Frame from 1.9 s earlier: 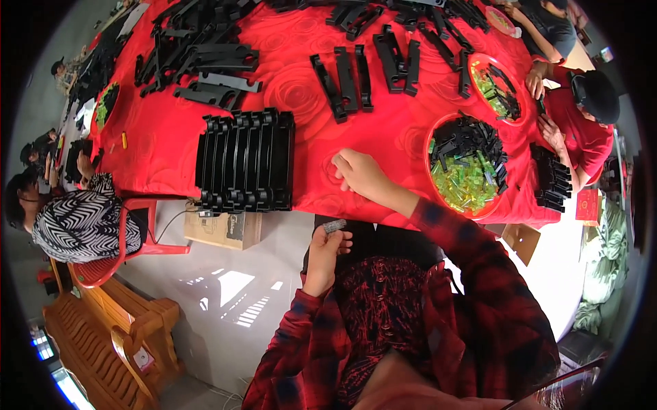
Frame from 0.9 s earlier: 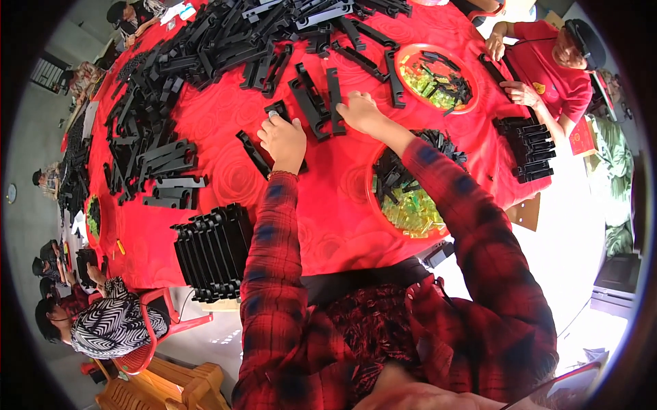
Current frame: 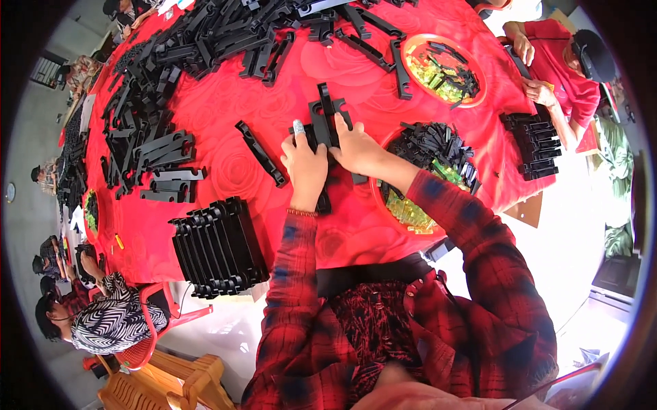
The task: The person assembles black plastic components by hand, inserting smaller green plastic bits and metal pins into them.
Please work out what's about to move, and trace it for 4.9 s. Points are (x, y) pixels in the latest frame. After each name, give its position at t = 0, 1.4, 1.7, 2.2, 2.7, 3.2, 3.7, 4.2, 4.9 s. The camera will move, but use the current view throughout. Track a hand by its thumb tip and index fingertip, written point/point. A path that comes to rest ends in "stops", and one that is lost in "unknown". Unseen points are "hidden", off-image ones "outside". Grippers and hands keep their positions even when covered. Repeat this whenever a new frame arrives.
long black plastic housing: (321, 131) (300, 171) stops
long black plastic housing: (260, 154) (260, 154) (260, 154) (260, 154) (239, 135) (241, 126) (244, 120) stops
long black plastic housing: (305, 162) (279, 184) (280, 183) (278, 183) (278, 183) (278, 183) (278, 183) (278, 183) (279, 200)
long black plastic housing: (317, 167) (287, 193) (288, 193) (286, 195) (286, 195) (286, 195) (286, 195) (286, 195) (291, 204)
long black plastic housing: (330, 115) (310, 153) stops
long black plastic housing: (351, 146) (323, 173) stops
left hand: (322, 148)/(295, 127) (284, 163)/(272, 151) (284, 165)/(274, 156) (262, 178)/(249, 168) (256, 136)/(235, 140) (245, 130)/(244, 131) (253, 144)/(243, 140) (291, 197)/(266, 191) (295, 218)/(268, 213)
right hand: (332, 151)/(343, 113) (324, 183)/(321, 152) (340, 196)/(334, 172) (359, 235)/(347, 225) (360, 235)/(348, 228) (361, 235)/(347, 228) (360, 236)/(349, 228) (359, 235)/(348, 228) (338, 207)/(339, 185)

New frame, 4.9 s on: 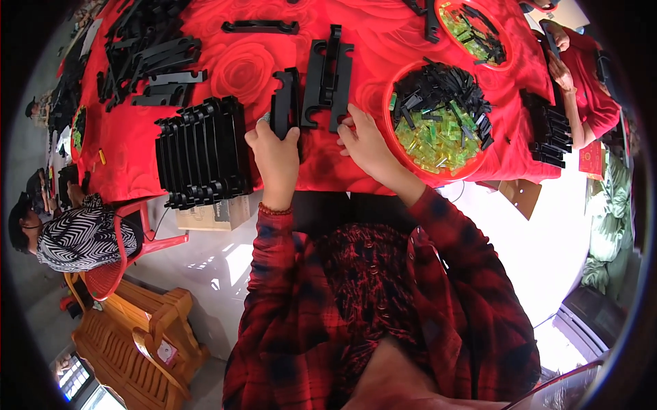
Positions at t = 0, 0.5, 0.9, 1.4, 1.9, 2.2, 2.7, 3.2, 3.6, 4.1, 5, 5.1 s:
long black plastic housing: (313, 83) (312, 113) (356, 154) (352, 158) (352, 155) (354, 157) (357, 163) (359, 179) (362, 149) (362, 158) (355, 157) (356, 158)
long black plastic housing: (280, 111) (297, 75) stops
small translucent green plastic bit: hidden hidden hidden hidden hidden hidden (366, 137) (384, 128) (402, 118) (399, 129) (352, 153) (351, 154)
left hand: (295, 130)/(267, 120) (317, 135)/(297, 124) (340, 150)/(347, 148) (342, 144)/(360, 145) (341, 148)/(359, 138) (342, 147)/(361, 140) (345, 150)/(364, 144) (349, 152)/(377, 152) (361, 157)/(375, 152) (343, 141)/(362, 137) (343, 144)/(361, 146) (343, 144)/(360, 146)
right hand: (343, 129)/(348, 108) (346, 108)/(353, 91) (368, 106)/(366, 117) (430, 132)/(430, 123) (433, 127)/(439, 115) (421, 128)/(422, 116) (377, 134)/(377, 124) (384, 134)/(393, 127) (402, 124)/(411, 121) (406, 131)/(406, 123) (355, 150)/(358, 143) (354, 150)/(358, 144)

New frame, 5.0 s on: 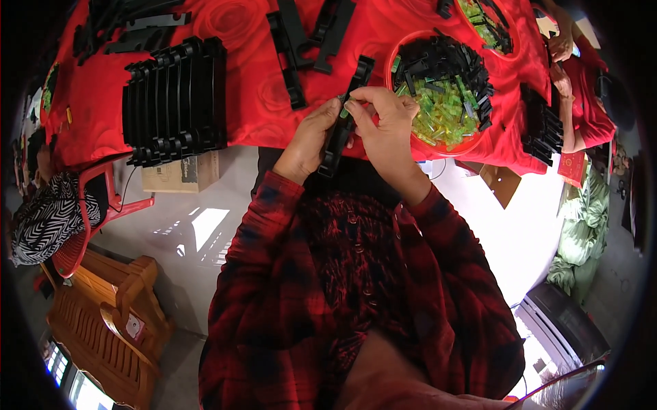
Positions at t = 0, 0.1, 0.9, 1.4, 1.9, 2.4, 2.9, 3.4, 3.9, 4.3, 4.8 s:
left hand: (334, 101)/(353, 106) (334, 101)/(352, 105) (334, 104)/(349, 103) (330, 100)/(348, 100) (326, 101)/(342, 88) (326, 99)/(342, 90) (327, 97)/(344, 89) (334, 101)/(348, 91) (336, 104)/(347, 90) (337, 104)/(349, 93) (340, 106)/(353, 96)
right hand: (349, 107)/(354, 100) (348, 108)/(354, 101) (348, 111)/(349, 106) (356, 103)/(366, 90) (341, 112)/(359, 91) (338, 113)/(349, 100) (340, 109)/(351, 105) (349, 111)/(350, 109) (347, 121)/(354, 113) (348, 119)/(357, 113) (347, 115)/(354, 117)

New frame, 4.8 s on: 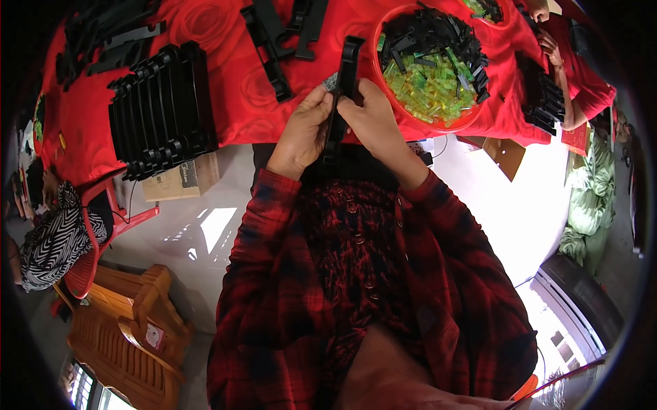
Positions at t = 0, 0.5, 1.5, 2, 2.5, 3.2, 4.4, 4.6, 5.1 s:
long black plastic housing: (342, 99) (337, 96) (339, 100) (340, 92) (339, 101) (329, 98) stops
small black plastic clip: hidden hidden hidden hidden hidden hidden (415, 61) (405, 60) (384, 66)
left hand: (327, 92)/(340, 81) (325, 98)/(333, 80) (321, 90)/(348, 82) (321, 94)/(334, 82) (322, 98)/(336, 85) (313, 91)/(334, 84) stops
right hand: (336, 100)/(344, 102) (336, 95)/(344, 96) (372, 86)/(350, 95) (339, 101)/(342, 98) (340, 105)/(351, 99) (395, 64)/(403, 63) (423, 55)/(421, 50) (419, 59)/(412, 53) (397, 66)/(385, 59)

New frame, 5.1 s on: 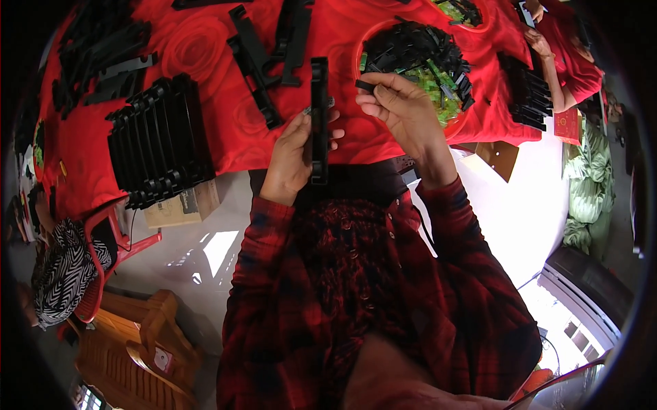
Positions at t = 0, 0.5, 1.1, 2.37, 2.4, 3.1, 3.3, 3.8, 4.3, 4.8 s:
long black plastic housing: (319, 120) (314, 122) (313, 123) (334, 128) (333, 129) (335, 128) stops
small black plastic clip: (366, 86) (343, 114) (331, 124) (349, 117) (348, 117) (339, 121) stops
left hand: (305, 114)/(325, 105) (315, 119)/(323, 110) (325, 127)/(320, 111) (316, 121)/(340, 111) (316, 121)/(340, 111) (318, 121)/(341, 113) (320, 121)/(342, 114) (322, 121)/(345, 116) (320, 117)/(346, 119) (342, 130)/(349, 124)
right hand: (380, 84)/(367, 79) (356, 107)/(353, 94) (348, 128)/(340, 111) (360, 102)/(350, 95) (360, 102)/(350, 94) (345, 112)/(342, 109) (340, 116)/(341, 112) (333, 122)/(336, 119) (343, 120)/(343, 118) (344, 118)/(345, 117)

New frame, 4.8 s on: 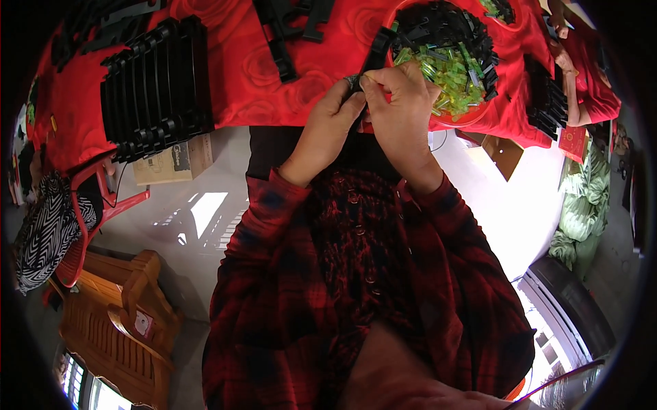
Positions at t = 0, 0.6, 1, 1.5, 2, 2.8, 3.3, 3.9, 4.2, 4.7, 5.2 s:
left hand: (363, 94)/(370, 90) (358, 96)/(356, 99) (356, 100)/(352, 102) (352, 97)/(352, 102) (355, 99)/(359, 105) (360, 99)/(360, 103) (362, 99)/(362, 107) (360, 102)/(368, 101) (363, 104)/(369, 99) (332, 95)/(372, 87) (362, 105)/(368, 102)
right hand: (367, 82)/(369, 82) (367, 87)/(366, 87) (370, 92)/(364, 85) (379, 84)/(376, 73) (386, 82)/(391, 64) (377, 79)/(378, 69) (370, 90)/(380, 77) (375, 72)/(378, 65) (371, 75)/(380, 65) (381, 50)/(380, 50) (383, 58)/(384, 49)

